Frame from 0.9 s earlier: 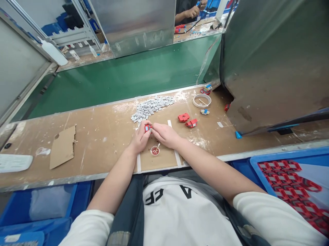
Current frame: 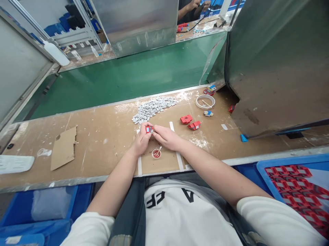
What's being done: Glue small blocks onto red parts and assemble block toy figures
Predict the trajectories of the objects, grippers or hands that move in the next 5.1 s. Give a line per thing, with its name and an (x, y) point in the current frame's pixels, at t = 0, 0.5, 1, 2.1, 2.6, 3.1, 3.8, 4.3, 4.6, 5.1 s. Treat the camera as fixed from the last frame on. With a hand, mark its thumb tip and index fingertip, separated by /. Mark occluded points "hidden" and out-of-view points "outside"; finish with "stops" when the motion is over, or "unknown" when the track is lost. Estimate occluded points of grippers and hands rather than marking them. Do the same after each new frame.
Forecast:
thin wooden glue stick: (158, 150) (158, 150) (157, 151) (160, 127) (159, 131) (159, 127) (160, 131) (158, 128) (161, 141) (157, 152)
left hand: (149, 133)/(150, 127) (149, 132)/(148, 126) (144, 127)/(146, 122) (160, 137)/(156, 126) (160, 136)/(157, 126) (160, 137)/(157, 127) (160, 136)/(156, 126) (160, 137)/(157, 127) (160, 135)/(155, 125) (157, 132)/(150, 123)
right hand: (152, 133)/(156, 137) (155, 130)/(162, 135) (156, 150)/(165, 151) (163, 124)/(173, 130) (161, 127)/(170, 132) (162, 124)/(172, 130) (162, 127)/(171, 132) (160, 125)/(170, 131) (161, 133)/(173, 138) (170, 116)/(175, 122)

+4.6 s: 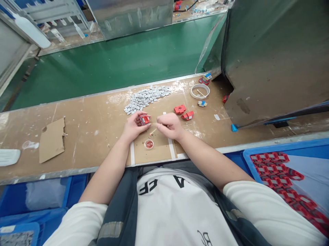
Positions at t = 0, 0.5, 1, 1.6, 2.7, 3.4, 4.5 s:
red toy body part with grey and white tiles: (144, 120) (140, 118) (141, 108) (147, 110) (143, 120) (149, 113) (149, 120)
blue, white and yellow block piece: (202, 103) (202, 103) (202, 103) (152, 107) (134, 118) (141, 106) (149, 108)
thin wooden glue stick: (153, 132) (150, 143) stops
left hand: (152, 126)/(147, 115) (150, 123)/(143, 114) (152, 113)/(147, 105) (155, 115)/(152, 106) (149, 127)/(148, 124) (133, 111)/(151, 104) (153, 122)/(146, 114)
right hand: (153, 124)/(165, 128) (162, 106)/(168, 112) (202, 106)/(202, 101) (155, 113)/(157, 103) (148, 129)/(137, 114) (142, 118)/(142, 101) (142, 125)/(142, 106)

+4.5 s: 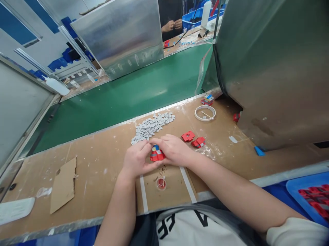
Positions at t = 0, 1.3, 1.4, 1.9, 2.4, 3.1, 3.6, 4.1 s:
red toy body part with grey and white tiles: (157, 156) (160, 177) (160, 178) (162, 181) (163, 184) (162, 182) (163, 181) (163, 179)
blue, white and yellow block piece: (156, 148) (157, 165) (157, 165) (159, 168) (160, 170) (160, 169) stops
left hand: (162, 159)/(154, 150) (167, 187)/(148, 172) (168, 188)/(149, 172) (170, 195)/(150, 175) (170, 196)/(150, 176) (170, 194)/(150, 175) stops
right hand: (151, 164)/(148, 142) (159, 183)/(169, 168) (160, 183)/(169, 169) (164, 195)/(168, 170) (165, 199)/(167, 171) (165, 200)/(167, 170) (163, 197)/(167, 170) (161, 190)/(170, 170)

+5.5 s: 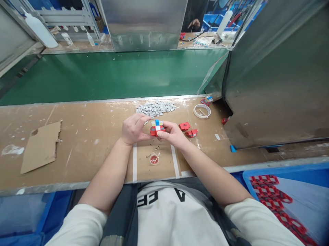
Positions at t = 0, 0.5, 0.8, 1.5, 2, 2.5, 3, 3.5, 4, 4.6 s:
red toy body part with grey and white tiles: (157, 131) (171, 126) (191, 132) hidden (283, 163) (256, 164) (161, 132) (159, 133) (161, 136) (165, 137)
blue, white and yellow block piece: (157, 123) (172, 113) (196, 110) hidden (291, 119) (264, 128) (162, 124) (160, 126) (161, 129) (163, 129)
left hand: (157, 133)/(151, 119) (158, 133)/(151, 123) (157, 131)/(151, 124) (155, 129)/(150, 126) (154, 128)/(149, 127) (154, 128)/(149, 127) (164, 142)/(161, 118) (163, 135)/(164, 120) (166, 138)/(164, 126) (172, 140)/(174, 125)
right hand: (155, 134)/(152, 129) (167, 134)/(164, 126) (186, 143)/(181, 127) unknown

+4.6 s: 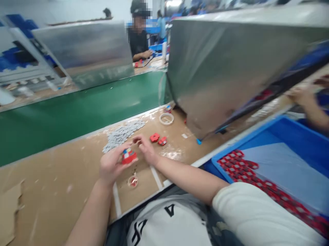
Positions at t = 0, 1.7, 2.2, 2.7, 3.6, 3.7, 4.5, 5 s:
right hand: (138, 145)/(132, 140) (131, 145)/(130, 144) (132, 145)/(130, 144) (134, 146)/(131, 145) (159, 187)/(122, 155) (167, 201)/(127, 144) unknown

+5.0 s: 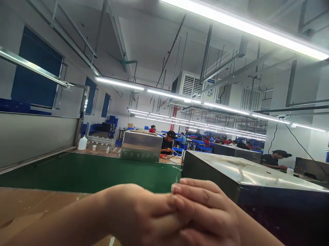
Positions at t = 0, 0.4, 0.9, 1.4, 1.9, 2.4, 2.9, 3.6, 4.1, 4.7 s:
red toy body part with grey and white tiles: hidden hidden (160, 184) (149, 186) (153, 190) (163, 181) stops
blue, white and yellow block piece: hidden hidden (161, 175) (150, 179) (153, 185) (163, 178) stops
thin wooden glue stick: hidden hidden outside outside outside outside outside outside outside (146, 235)
red toy body part: (164, 231) (164, 231) (164, 231) (164, 231) (164, 231) (164, 231) (152, 221) (142, 221) (136, 224) (138, 235)
left hand: (187, 242)/(171, 230) outside/(185, 245) (166, 188)/(167, 179) (154, 194)/(154, 171) (140, 218)/(139, 219) (143, 224)/(139, 230) (146, 224)/(148, 216) (147, 225)/(147, 219) (139, 204)/(140, 222) (145, 217)/(141, 236)
right hand: (178, 238)/(171, 238) (182, 238)/(171, 230) (153, 199)/(158, 157) (145, 191)/(144, 190) (149, 189)/(153, 191) (152, 185)/(153, 185) (149, 229)/(149, 216) outside outside (150, 229)/(154, 245)

